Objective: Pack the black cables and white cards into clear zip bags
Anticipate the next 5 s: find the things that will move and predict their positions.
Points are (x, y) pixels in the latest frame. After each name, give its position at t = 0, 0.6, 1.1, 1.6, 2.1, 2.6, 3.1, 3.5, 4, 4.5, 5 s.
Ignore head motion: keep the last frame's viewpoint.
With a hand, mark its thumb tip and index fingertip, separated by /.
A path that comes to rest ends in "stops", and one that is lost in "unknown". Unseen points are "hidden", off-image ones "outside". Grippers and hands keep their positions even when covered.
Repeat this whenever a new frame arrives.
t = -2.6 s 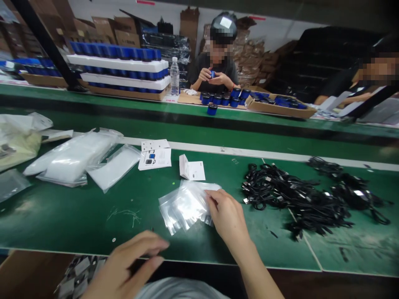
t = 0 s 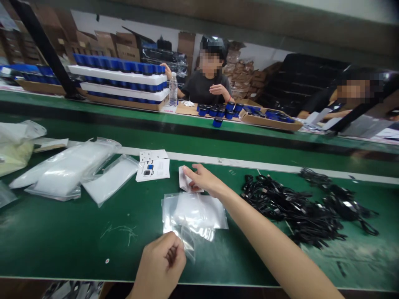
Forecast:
clear zip bag: (182, 239) (168, 222) (160, 208) (168, 213) (174, 221) (177, 233) (177, 230) (172, 228) (170, 230) (177, 229) (178, 228)
folded white instruction card: (186, 177) (199, 184) (175, 257) (186, 259) (186, 231) (180, 228) (174, 226) (170, 225) (167, 227) (173, 226) (176, 225)
coiled black USB cable: hidden hidden hidden hidden hidden hidden (260, 184) (196, 247) (186, 246) (199, 249) (195, 243)
left hand: (179, 245)/(175, 262) (173, 229)/(175, 241) (154, 218)/(157, 227) (164, 227)/(164, 236) (186, 250)/(187, 255) unknown
right hand: (184, 167)/(192, 165) (206, 180)/(205, 190) (175, 260)/(183, 223) (195, 259)/(185, 252) (200, 253)/(197, 276) (198, 247)/(190, 243) (259, 180)/(256, 180) (201, 250)/(191, 255) (193, 253)/(184, 240) (203, 272)/(186, 252) (214, 261)/(193, 259)

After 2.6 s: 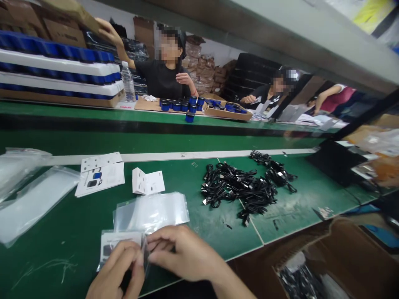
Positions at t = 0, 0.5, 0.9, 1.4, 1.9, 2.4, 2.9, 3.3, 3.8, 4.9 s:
clear zip bag: (123, 250) (129, 244) (121, 245) (117, 248) (125, 244) (126, 243) (123, 245) (130, 244) (134, 246) (136, 270)
folded white instruction card: (127, 242) (124, 241) (118, 242) (112, 246) (120, 242) (122, 240) (121, 244) (128, 244) (130, 245) (135, 276)
coiled black USB cable: hidden (216, 173) (147, 257) (138, 259) (149, 259) (146, 253) (145, 258) (147, 253) (154, 250) (132, 273)
right hand: (149, 256)/(141, 255) (215, 170)/(212, 170) (152, 259)/(141, 269) (146, 264)/(137, 252) (153, 282)/(130, 269) (167, 265)/(141, 273) (169, 253)/(146, 257) (163, 256)/(150, 252) (171, 248)/(165, 246) (157, 253)/(159, 260)

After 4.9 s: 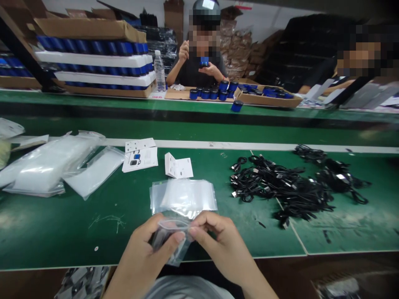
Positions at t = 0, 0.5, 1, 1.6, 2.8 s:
clear zip bag: (171, 239) (178, 241) (184, 242) (181, 243) (177, 240)
folded white instruction card: (171, 243) (177, 245) (184, 246) (181, 246) hidden
coiled black USB cable: (168, 240) (177, 243) (184, 244) (181, 245) hidden
left hand: (180, 232)/(178, 236) (167, 221)/(167, 233) (166, 219)/(167, 226) (174, 224)/(176, 230) (170, 241)/(173, 238)
right hand: (190, 230)/(191, 236) (193, 223)/(196, 234) (192, 220)/(193, 227) (190, 222)/(190, 231) (180, 242)/(172, 256)

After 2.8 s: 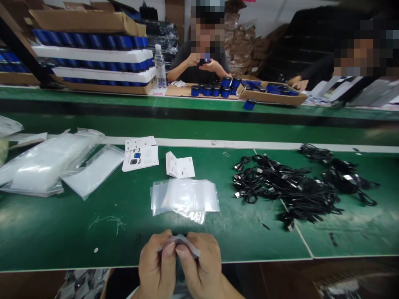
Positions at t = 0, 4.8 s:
left hand: (171, 245)/(174, 241) (169, 228)/(174, 230)
right hand: (181, 247)/(173, 261) (252, 168)/(255, 140)

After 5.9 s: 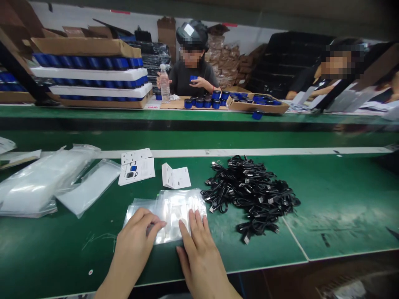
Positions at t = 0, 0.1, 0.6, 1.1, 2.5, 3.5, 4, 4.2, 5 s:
clear zip bag: hidden hidden (163, 218) (161, 221) (157, 229) (158, 230) (156, 230) (157, 229) (150, 206)
folded white instruction card: hidden hidden hidden hidden hidden (176, 177) (174, 175) (176, 174) (163, 246)
left hand: (162, 221)/(159, 226) (161, 220)/(158, 225) (156, 219)/(153, 224) (170, 238)/(169, 229) (175, 240)/(174, 255) (164, 238)/(160, 259) (165, 236)/(162, 256) (165, 237)/(162, 256) (145, 213)/(151, 222)
right hand: (187, 243)/(179, 222) (183, 242)/(177, 223) (176, 242)/(174, 224) (179, 232)/(178, 238) (181, 240)/(170, 244) (173, 180)/(180, 168) (169, 168)/(171, 171) (173, 170)/(173, 169) (170, 241)/(168, 255)

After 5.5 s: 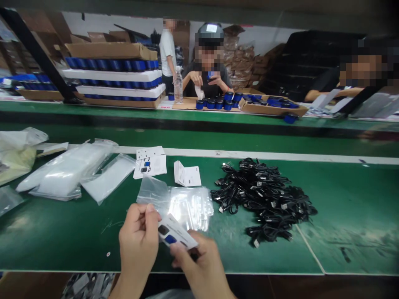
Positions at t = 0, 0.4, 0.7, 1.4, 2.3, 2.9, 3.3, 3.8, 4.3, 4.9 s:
clear zip bag: (154, 196) (157, 200) (177, 213) (173, 216) (169, 216) (172, 214) (172, 213) (177, 221) (176, 232) (179, 244)
folded white instruction card: (175, 233) (185, 226) (182, 214) (172, 214) (166, 214) (168, 210) (168, 209) (171, 216) (170, 230) (177, 247)
coiled black USB cable: hidden hidden hidden (232, 188) (200, 233) (194, 229) (188, 231) (182, 223) (174, 232) (175, 244)
left hand: (151, 206)/(155, 215) (173, 222)/(175, 234) (187, 238)/(188, 247) (188, 229)/(189, 240) (183, 226)/(186, 235) (183, 235)/(187, 242) (182, 231)/(185, 241) (187, 241)/(192, 247) (195, 255)/(196, 265) (192, 241)/(189, 244)
right hand: (173, 244)/(174, 260) (192, 235)/(184, 239) (200, 232)/(199, 242) (232, 182)/(231, 188) (209, 240)/(202, 240) (198, 239)/(190, 233) (206, 240)/(186, 233) (196, 231)/(193, 238) (194, 238)/(194, 228) (199, 243)/(200, 243)

